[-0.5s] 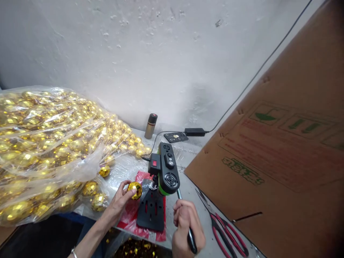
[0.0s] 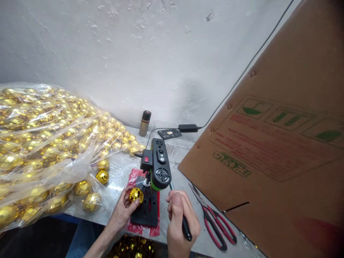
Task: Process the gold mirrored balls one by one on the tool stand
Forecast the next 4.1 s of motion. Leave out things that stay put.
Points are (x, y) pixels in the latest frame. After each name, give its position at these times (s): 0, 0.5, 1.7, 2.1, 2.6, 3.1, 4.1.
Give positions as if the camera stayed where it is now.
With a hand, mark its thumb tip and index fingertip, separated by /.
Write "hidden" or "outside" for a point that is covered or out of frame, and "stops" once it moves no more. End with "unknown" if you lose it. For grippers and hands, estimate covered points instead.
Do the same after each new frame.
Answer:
gold mirrored ball: (136, 196) (144, 202) (147, 202) (148, 202) (148, 202) (149, 202) hidden
gold mirrored ball: (103, 176) (103, 176) (103, 176) (103, 176) (103, 176) (103, 176) (117, 178)
black-handled drill press lever: (180, 214) (179, 214) (173, 218) (173, 218) (173, 218) (169, 218) (177, 215)
left hand: (139, 198)/(135, 188) (145, 210)/(143, 193) (147, 211)/(148, 196) (148, 211)/(148, 198) (148, 211)/(148, 197) (149, 212)/(149, 197) (116, 183)/(122, 171)
right hand: (176, 196)/(164, 210) (176, 199)/(164, 212) (170, 213)/(160, 222) (169, 213)/(160, 222) (171, 214)/(160, 223) (167, 217)/(157, 223) (172, 202)/(162, 214)

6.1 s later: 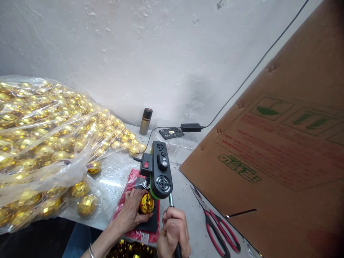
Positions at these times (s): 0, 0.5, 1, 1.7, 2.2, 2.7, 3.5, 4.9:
gold mirrored ball: (94, 168) (94, 168) (94, 168) (94, 168) (94, 168) (99, 165) (142, 200) (147, 202)
left hand: (147, 213)/(148, 198) (147, 214)/(149, 197) (148, 213)/(149, 196) (149, 212)/(149, 195) (115, 182)/(115, 176) (108, 165)/(108, 158) (145, 204)/(143, 188) (149, 210)/(147, 197)
right hand: (172, 222)/(161, 233) (172, 222)/(162, 233) (172, 220)/(161, 231) (172, 216)/(162, 227) (173, 208)/(163, 222) (172, 208)/(164, 221) (177, 210)/(164, 221) (172, 219)/(160, 228)

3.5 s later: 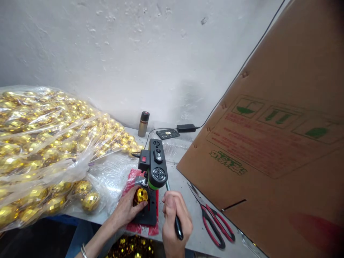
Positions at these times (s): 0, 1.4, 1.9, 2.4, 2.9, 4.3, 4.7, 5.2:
gold mirrored ball: (141, 196) (146, 198) (146, 199) (146, 199) (146, 199) (145, 200) (133, 243) hidden
black-handled drill press lever: (174, 211) (171, 216) (171, 217) (171, 218) (171, 217) (180, 206) (173, 212) (172, 212)
left hand: (145, 201)/(143, 187) (148, 208)/(147, 196) (148, 208)/(148, 193) (149, 208)/(149, 194) (149, 208)/(149, 194) (151, 208)/(150, 192) (125, 206)/(128, 192) (94, 181)/(100, 181)
right hand: (171, 197)/(160, 207) (168, 208)/(158, 218) (168, 209)/(159, 220) (169, 208)/(160, 219) (170, 209)/(161, 220) (172, 192)/(165, 205) (169, 200)/(162, 215) (168, 199)/(161, 213)

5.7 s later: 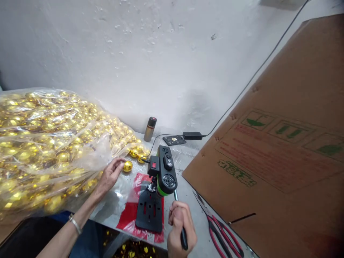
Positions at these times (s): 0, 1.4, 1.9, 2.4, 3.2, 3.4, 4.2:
gold mirrored ball: (127, 166) hidden (143, 198) (148, 202) (152, 205) stops
black-handled drill press lever: (180, 219) (179, 219) (188, 215) (186, 217) (182, 222) stops
clear plastic bag of gold balls: (56, 149) (70, 151) stops
right hand: (177, 209)/(167, 220) (177, 208)/(167, 220) (185, 197)/(176, 216) (182, 200)/(172, 214) (178, 211)/(169, 223) (177, 216)/(167, 225) (178, 219)/(167, 229)

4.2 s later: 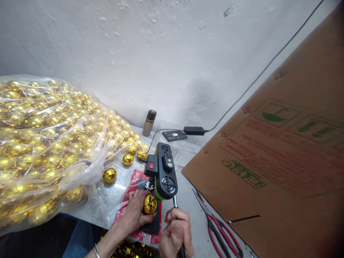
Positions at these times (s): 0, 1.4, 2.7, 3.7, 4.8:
gold mirrored ball: (110, 176) (110, 176) (141, 199) (149, 204) (150, 203)
black-handled drill press lever: (178, 229) (186, 224) (185, 224) (184, 227) (178, 229)
left hand: (150, 214)/(151, 197) (148, 215)/(149, 197) (143, 194)/(139, 186) (150, 207)/(148, 191) (149, 210)/(150, 195)
right hand: (176, 224)/(164, 233) (181, 209)/(169, 220) (182, 206)/(170, 220) (180, 210)/(169, 220) (174, 221)/(163, 227)

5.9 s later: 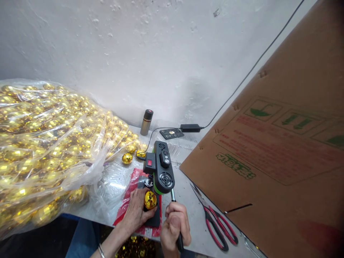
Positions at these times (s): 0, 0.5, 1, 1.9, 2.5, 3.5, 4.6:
gold mirrored ball: (127, 158) (127, 158) (127, 158) (127, 156) (136, 190) (146, 203) (151, 199)
black-handled drill press lever: (176, 221) (172, 218) (174, 220) (178, 216) (181, 216) stops
left hand: (151, 206)/(150, 192) (151, 207)/(150, 192) (151, 206)/(150, 191) (129, 162)/(135, 159) (135, 181)/(135, 179) (145, 209)/(147, 192) (150, 204)/(150, 191)
right hand: (173, 214)/(164, 223) (170, 215)/(161, 222) (173, 213)/(163, 219) (173, 206)/(165, 216) (178, 202)/(167, 212) (178, 202)/(167, 213) (178, 203)/(168, 215)

